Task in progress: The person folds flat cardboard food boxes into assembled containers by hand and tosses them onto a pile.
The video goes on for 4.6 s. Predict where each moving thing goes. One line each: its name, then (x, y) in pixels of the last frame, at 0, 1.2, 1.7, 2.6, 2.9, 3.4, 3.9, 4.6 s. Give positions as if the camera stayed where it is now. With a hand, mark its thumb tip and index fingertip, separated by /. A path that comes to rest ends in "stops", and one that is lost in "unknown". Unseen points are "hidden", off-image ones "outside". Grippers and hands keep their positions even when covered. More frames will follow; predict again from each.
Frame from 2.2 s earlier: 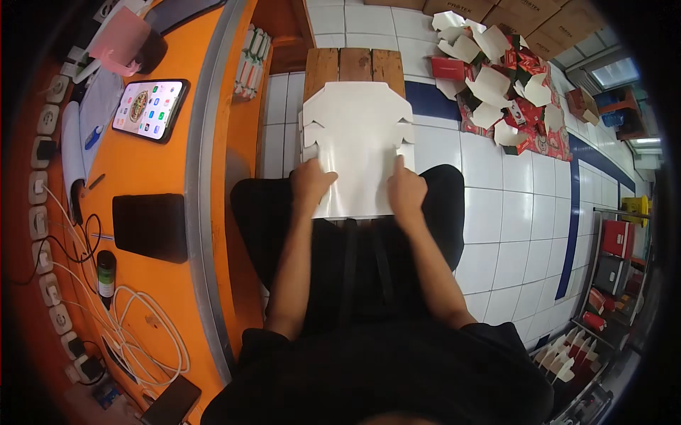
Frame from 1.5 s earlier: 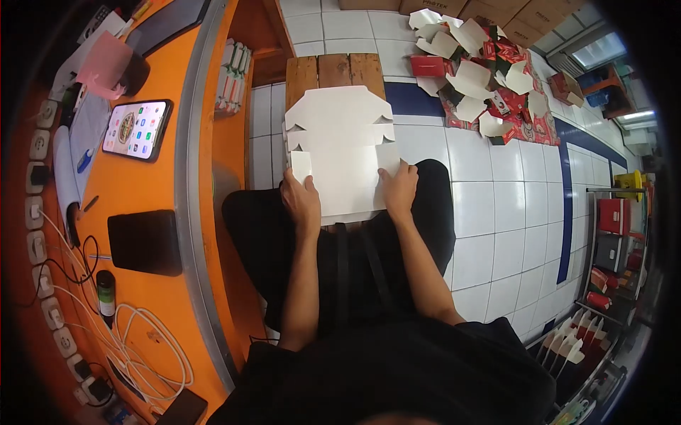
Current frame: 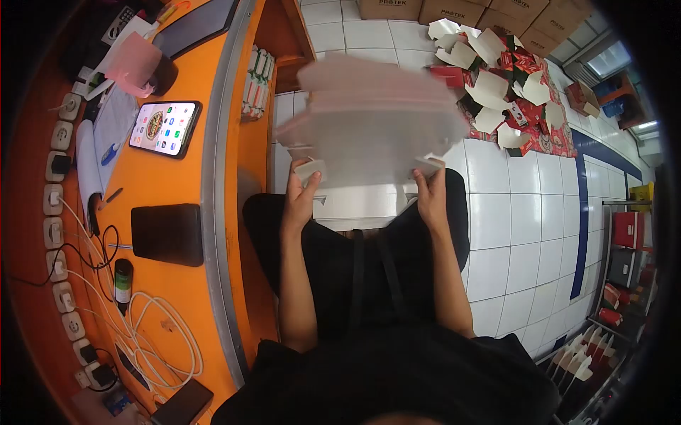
white cardboard food box with red and green outside: (368, 133) (367, 132) (370, 134) (362, 162) (361, 162) (363, 150) (362, 157) (361, 166)
left hand: (318, 174)/(313, 162) (319, 161)/(312, 153) (308, 150)/(311, 149) (330, 185)/(325, 187) (336, 187)/(327, 189) (329, 197)/(323, 190) (337, 205)/(331, 199) (331, 211)/(322, 207)
right hand: (416, 169)/(423, 160) (414, 161)/(415, 153) (422, 153)/(420, 150) (399, 176)/(406, 167) (392, 188)/(399, 177) (407, 205)/(411, 179) (396, 207)/(401, 205) (378, 215)/(372, 197)

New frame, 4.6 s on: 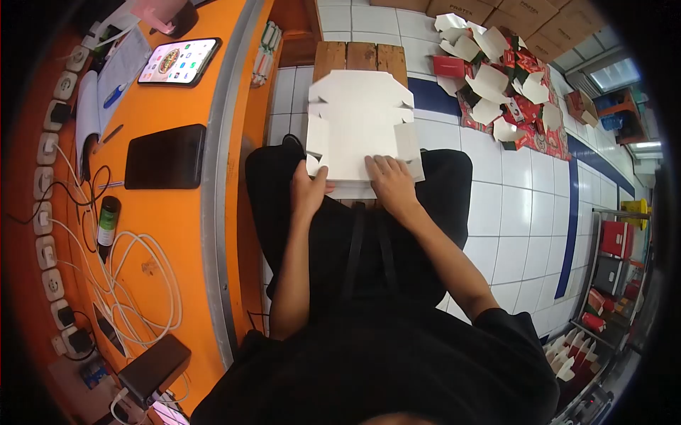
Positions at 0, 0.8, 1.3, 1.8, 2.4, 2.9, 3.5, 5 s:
white cardboard food box with red and green outside: (362, 127) (361, 127) (359, 134) (356, 141) (358, 147) (360, 150) (360, 130) (359, 122)
left hand: (328, 169)/(320, 165) (348, 184)/(357, 172) (343, 184)/(354, 167) (368, 154)/(354, 124) (374, 175)/(362, 149) (372, 176)/(361, 153) (335, 165)/(300, 152) (383, 135)/(385, 137)
right hand: (375, 178)/(370, 158) (361, 104)/(365, 80) (362, 101)/(361, 75) (365, 116)/(360, 106) (374, 132)/(366, 119) (371, 152)/(363, 143) (394, 157)/(419, 144) (403, 168)/(405, 135)

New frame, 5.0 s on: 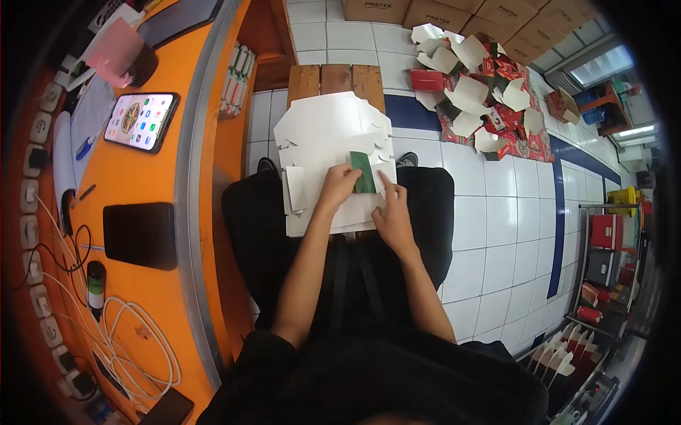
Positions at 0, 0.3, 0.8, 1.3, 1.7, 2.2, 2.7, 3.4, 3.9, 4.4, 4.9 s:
white cardboard food box with red and green outside: (335, 159) (334, 157) (338, 159) (337, 148) (324, 145) (337, 145) (340, 154) (339, 161) (329, 168) (323, 182) (425, 90)
left hand: (361, 171)/(364, 172) (365, 179)/(370, 172) (322, 177)/(317, 159) (321, 171)/(317, 168) (330, 168)/(319, 161) (328, 169)/(326, 167) (309, 165)/(306, 173) (308, 178)/(305, 187) (367, 175)/(363, 180) (347, 175)/(350, 175) (304, 161)/(308, 158)
right hand: (383, 206)/(384, 173) (375, 200)/(379, 192) (381, 190)/(381, 187) (388, 188)/(390, 183) (336, 222)/(335, 209) (346, 200)/(351, 198) (325, 203)/(326, 191) (380, 139)/(393, 130) (375, 158)/(378, 165) (362, 180)/(365, 180) (450, 111)/(448, 108)

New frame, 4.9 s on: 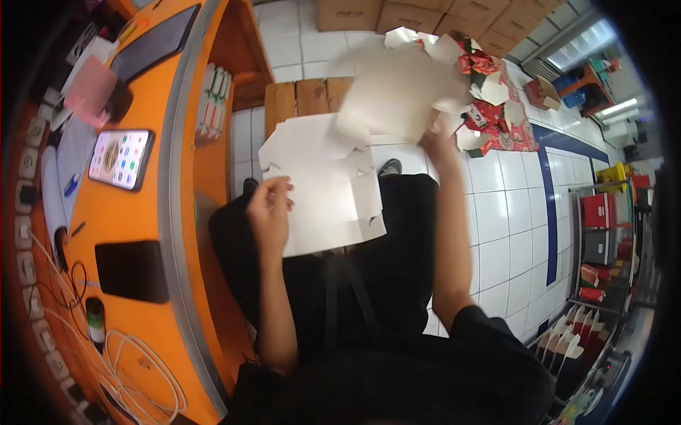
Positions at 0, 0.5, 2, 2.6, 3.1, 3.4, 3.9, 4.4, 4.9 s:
white cardboard food box with red and green outside: (322, 184) (316, 184) (316, 183) (317, 178) (316, 177) (317, 180) (303, 178) (287, 171) (305, 171)
left hand: (283, 184)/(287, 180) (289, 220)/(264, 211) (294, 233)/(292, 210) (344, 187)/(349, 186) (357, 208)/(361, 202) (316, 198)/(316, 183) (295, 199)/(295, 191) (305, 185)/(300, 186) (278, 184)/(292, 190)
right hand: (426, 117)/(424, 113) (355, 210)/(379, 190) (363, 223)/(349, 202) (378, 220)/(388, 198) (359, 207)/(363, 206) (358, 209)/(363, 203) (370, 206)/(367, 190) (322, 233)/(323, 224) (323, 226)/(327, 220)

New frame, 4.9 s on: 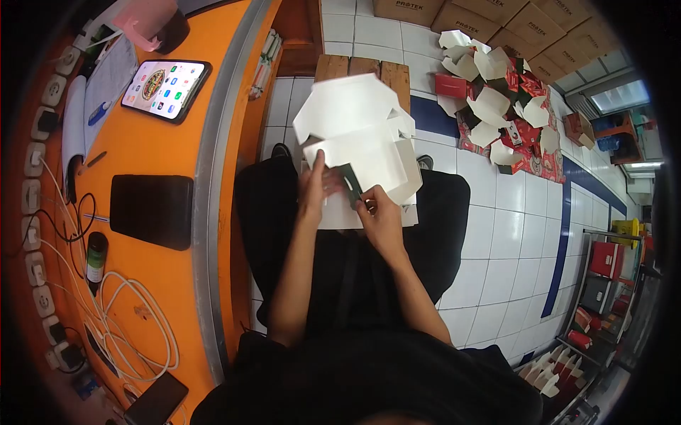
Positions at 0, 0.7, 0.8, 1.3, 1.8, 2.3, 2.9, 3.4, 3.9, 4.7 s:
white cardboard food box with red and green outside: (356, 143) (373, 162) (369, 160) (353, 164) (348, 179) (350, 178) (536, 65) (546, 80) hidden hidden
white cardboard food box with red and green outside: hidden (343, 108) (343, 108) (343, 108) (343, 108) (343, 108) (343, 108) (361, 159) (360, 159) (364, 149)
left hand: (322, 151)/(331, 162) (340, 178)/(337, 177) (336, 174)/(331, 176) (389, 178)/(380, 172) (380, 173)/(381, 179) (327, 224)/(322, 218) (315, 190)/(293, 170) (330, 196)/(320, 173) (330, 206)/(335, 183) (385, 179)/(388, 177)
right hand: (358, 204)/(363, 198) (341, 192)/(342, 173) (350, 185)/(353, 167) (403, 147)/(405, 155) (385, 182)/(391, 184) (375, 220)/(384, 215) (498, 115)/(522, 103) (393, 195)/(411, 174) (383, 212)/(384, 188) (397, 198)/(400, 188)

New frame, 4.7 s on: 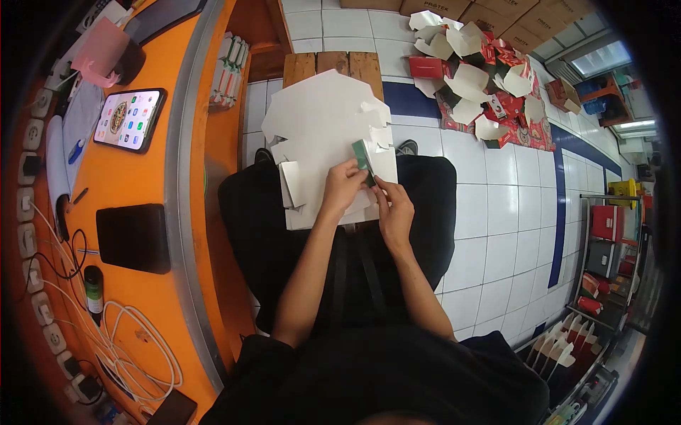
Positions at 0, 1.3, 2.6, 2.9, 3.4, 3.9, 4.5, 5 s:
white cardboard food box with red and green outside: (330, 147) (303, 146) (350, 156) (345, 152) (332, 163) (332, 173) (536, 23) hidden
white cardboard food box with red and green outside: hidden hidden (315, 109) (315, 109) (315, 109) (315, 109) (315, 109) (331, 156)
left hand: (364, 171)/(367, 168) (320, 163)/(318, 166) (320, 179)/(314, 174) (309, 175)/(305, 172) (377, 166)/(368, 170) (358, 165)/(364, 170) (289, 185)/(272, 179) (300, 191)/(287, 176)
right hand: (378, 189)/(380, 179) (342, 227)/(342, 205) (321, 194)/(320, 176) (393, 140)/(406, 133) (375, 145)/(378, 149) (365, 170)/(369, 158) (418, 142)/(436, 136) (382, 184)/(395, 170)

